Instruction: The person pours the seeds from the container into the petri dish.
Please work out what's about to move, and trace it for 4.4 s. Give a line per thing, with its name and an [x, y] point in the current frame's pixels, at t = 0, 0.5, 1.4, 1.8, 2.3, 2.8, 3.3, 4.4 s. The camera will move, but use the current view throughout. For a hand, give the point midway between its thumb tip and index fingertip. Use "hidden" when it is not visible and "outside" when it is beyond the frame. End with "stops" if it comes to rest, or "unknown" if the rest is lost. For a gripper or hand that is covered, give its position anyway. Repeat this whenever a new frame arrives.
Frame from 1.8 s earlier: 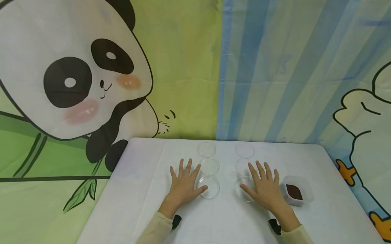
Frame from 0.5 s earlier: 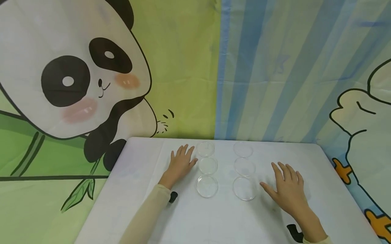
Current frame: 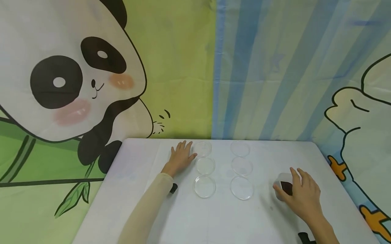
clear plastic seed container: [286, 185] [289, 185] [287, 183] [276, 173] [254, 155] [240, 144] [228, 141] [215, 141]
right hand: [283, 179] [294, 187] [290, 184] [279, 174] [256, 157] [241, 144] [229, 141] [215, 140]

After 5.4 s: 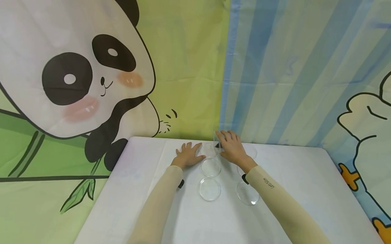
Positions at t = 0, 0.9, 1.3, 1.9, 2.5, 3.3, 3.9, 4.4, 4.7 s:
clear plastic seed container: [219, 142] [218, 143] [218, 144] [217, 144] [223, 142] [262, 151] [293, 164] [298, 168] [298, 169]
right hand: [217, 143] [217, 143] [216, 143] [216, 143] [223, 142] [266, 150] [297, 165] [303, 168] [303, 169]

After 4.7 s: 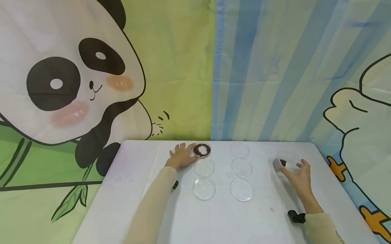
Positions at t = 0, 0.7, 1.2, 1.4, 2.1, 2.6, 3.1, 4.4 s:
clear petri dish lid: [239, 150] [239, 150] [239, 150] [239, 150] [239, 150] [239, 150] [239, 150] [223, 151]
right hand: [293, 164] [293, 162] [280, 150] [268, 147] [250, 150] [246, 151] [242, 151] [225, 150]

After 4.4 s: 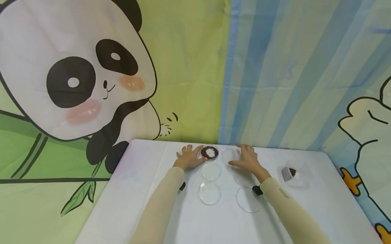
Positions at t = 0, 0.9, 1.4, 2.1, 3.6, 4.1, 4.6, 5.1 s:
clear petri dish lid: [231, 156] [223, 152] [216, 151] [209, 151] stops
left hand: [203, 153] [203, 152] [203, 153] [203, 152] [197, 154] [201, 161] [202, 169] [204, 170]
right hand: [232, 154] [223, 149] [214, 146] [207, 146] [215, 145] [237, 150] [262, 164] [289, 171]

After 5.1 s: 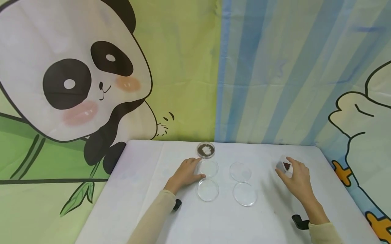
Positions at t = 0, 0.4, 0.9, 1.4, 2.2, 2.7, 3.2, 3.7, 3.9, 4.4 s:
clear plastic seed container: [290, 167] [292, 167] [291, 167] [286, 165] [248, 157] [235, 157] [226, 157] [222, 159] [220, 160] [218, 159]
right hand: [282, 165] [296, 166] [295, 169] [287, 165] [249, 158] [232, 157] [225, 157] [220, 159] stops

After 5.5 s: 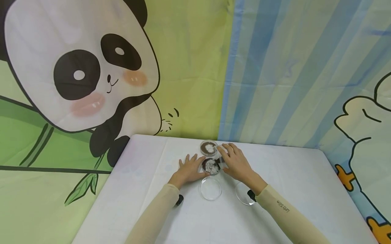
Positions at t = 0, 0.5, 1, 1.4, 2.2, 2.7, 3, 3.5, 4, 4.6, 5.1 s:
clear plastic seed container: [222, 159] [222, 159] [226, 157] [236, 157] [256, 158] [275, 164] [285, 167] stops
right hand: [219, 159] [220, 159] [227, 158] [237, 156] [259, 160] [277, 165] [288, 168] [289, 171] [278, 166] [252, 172] [244, 171]

